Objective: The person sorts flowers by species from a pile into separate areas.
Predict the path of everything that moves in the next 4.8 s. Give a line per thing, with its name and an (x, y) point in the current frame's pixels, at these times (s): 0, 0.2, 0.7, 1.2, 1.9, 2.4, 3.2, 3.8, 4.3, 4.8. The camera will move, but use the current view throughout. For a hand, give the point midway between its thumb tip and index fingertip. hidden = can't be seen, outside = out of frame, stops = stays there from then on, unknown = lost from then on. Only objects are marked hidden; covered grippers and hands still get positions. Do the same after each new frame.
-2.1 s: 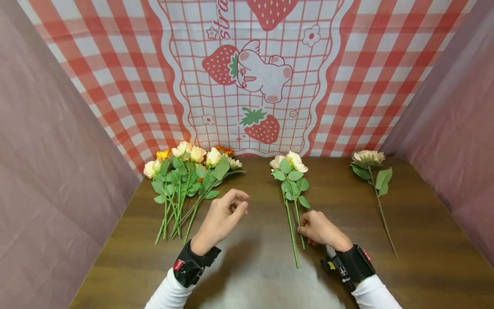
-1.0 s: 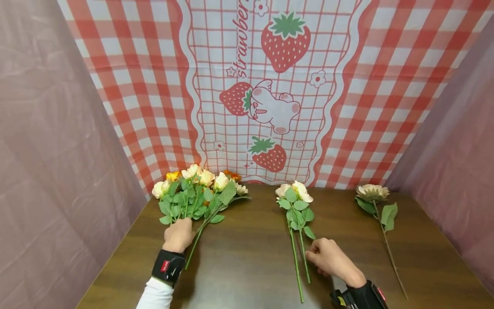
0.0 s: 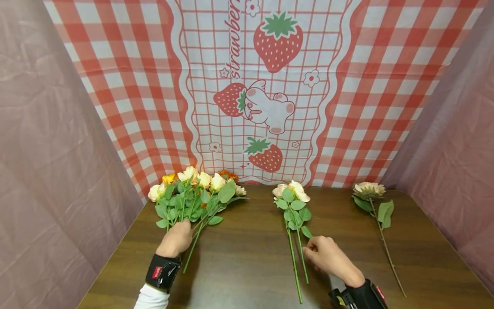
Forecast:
orange sunflower: (228, 177) (227, 176) (223, 184) (219, 186) (254, 172) (300, 190) (330, 182) (354, 204) (359, 212) (358, 212)
left hand: (195, 230) (193, 231) (192, 229) (195, 223) (238, 228) (276, 254) (273, 245) (272, 244) (270, 243) (250, 232)
right hand: (308, 252) (307, 252) (306, 252) (305, 252) (289, 246) (279, 246) (324, 229) (360, 249) (368, 252) unknown

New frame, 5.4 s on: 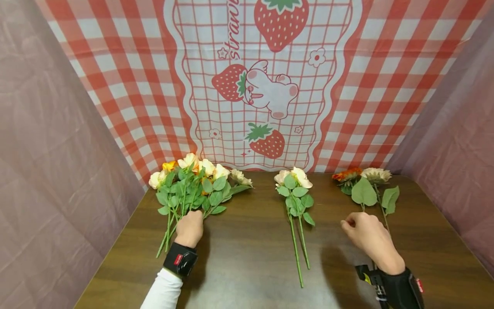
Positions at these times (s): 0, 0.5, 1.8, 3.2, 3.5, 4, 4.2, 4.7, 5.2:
cream rose: (211, 204) (211, 203) (242, 181) (295, 198) (296, 205) stops
cream sunflower: (234, 189) (234, 189) (234, 189) (234, 189) (234, 189) (234, 189) (223, 206) (226, 198) (256, 183)
left hand: (205, 221) (202, 223) (242, 215) (265, 230) (262, 229) (238, 221) (216, 225) (215, 225) (247, 223)
right hand: (346, 226) (336, 227) (295, 229) (303, 234) (305, 237) (305, 239) (303, 238) (295, 237) (284, 232)

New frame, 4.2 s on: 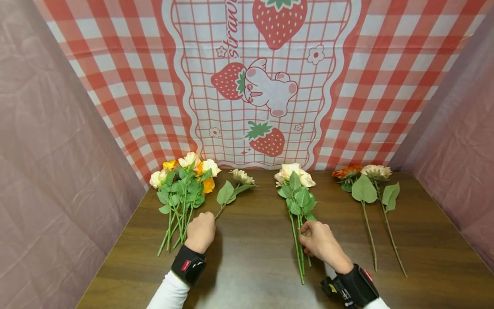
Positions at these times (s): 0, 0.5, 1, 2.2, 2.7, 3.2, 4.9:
cream sunflower: (223, 204) (226, 196) (254, 181) (377, 177) (389, 188) (388, 194) hidden
left hand: (217, 223) (216, 223) (248, 221) (273, 233) stops
right hand: (303, 235) (296, 235) (285, 229) (372, 199) (394, 211) (391, 213) unknown

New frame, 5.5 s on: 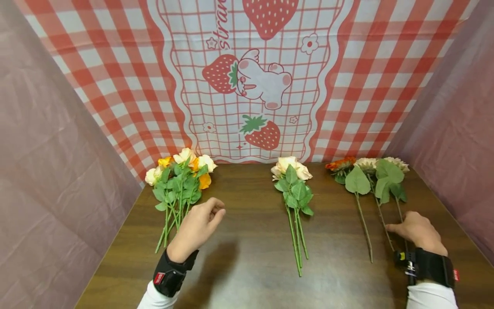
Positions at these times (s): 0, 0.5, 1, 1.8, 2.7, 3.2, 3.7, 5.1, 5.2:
cream rose: (191, 188) (191, 188) (190, 188) (215, 162) (276, 199) (278, 202) stops
left hand: (230, 209) (196, 207) (187, 214) (227, 204) (259, 229) (260, 232) (259, 232) (182, 214) (182, 214)
right hand: (396, 222) (391, 207) (352, 203) (288, 222) (279, 241) (281, 235) (278, 237) stops

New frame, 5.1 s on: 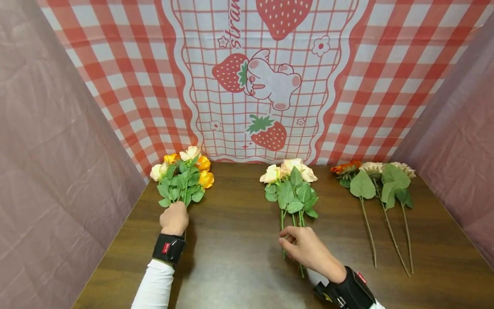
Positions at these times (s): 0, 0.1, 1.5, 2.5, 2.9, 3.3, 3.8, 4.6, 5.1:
cream rose: (187, 185) (187, 184) (235, 161) (273, 194) (280, 199) (279, 203) stops
left hand: (186, 211) (187, 212) (236, 209) (271, 231) (270, 230) (270, 233) (270, 234) (228, 209) (186, 213)
right hand: (283, 238) (282, 238) (279, 238) (278, 248) (281, 245) (284, 243) (285, 248) stops

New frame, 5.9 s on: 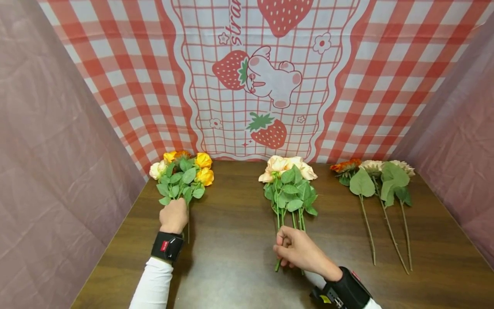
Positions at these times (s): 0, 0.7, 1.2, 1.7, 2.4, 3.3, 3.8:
orange rose: (195, 191) (203, 178) (247, 185) (264, 193) (265, 193) (251, 189) (249, 197)
left hand: (189, 209) (204, 200) (248, 213) (263, 230) (266, 239) (254, 221) (251, 225)
right hand: (280, 246) (273, 239) (263, 238) (263, 244) (262, 241) (265, 244) (265, 248)

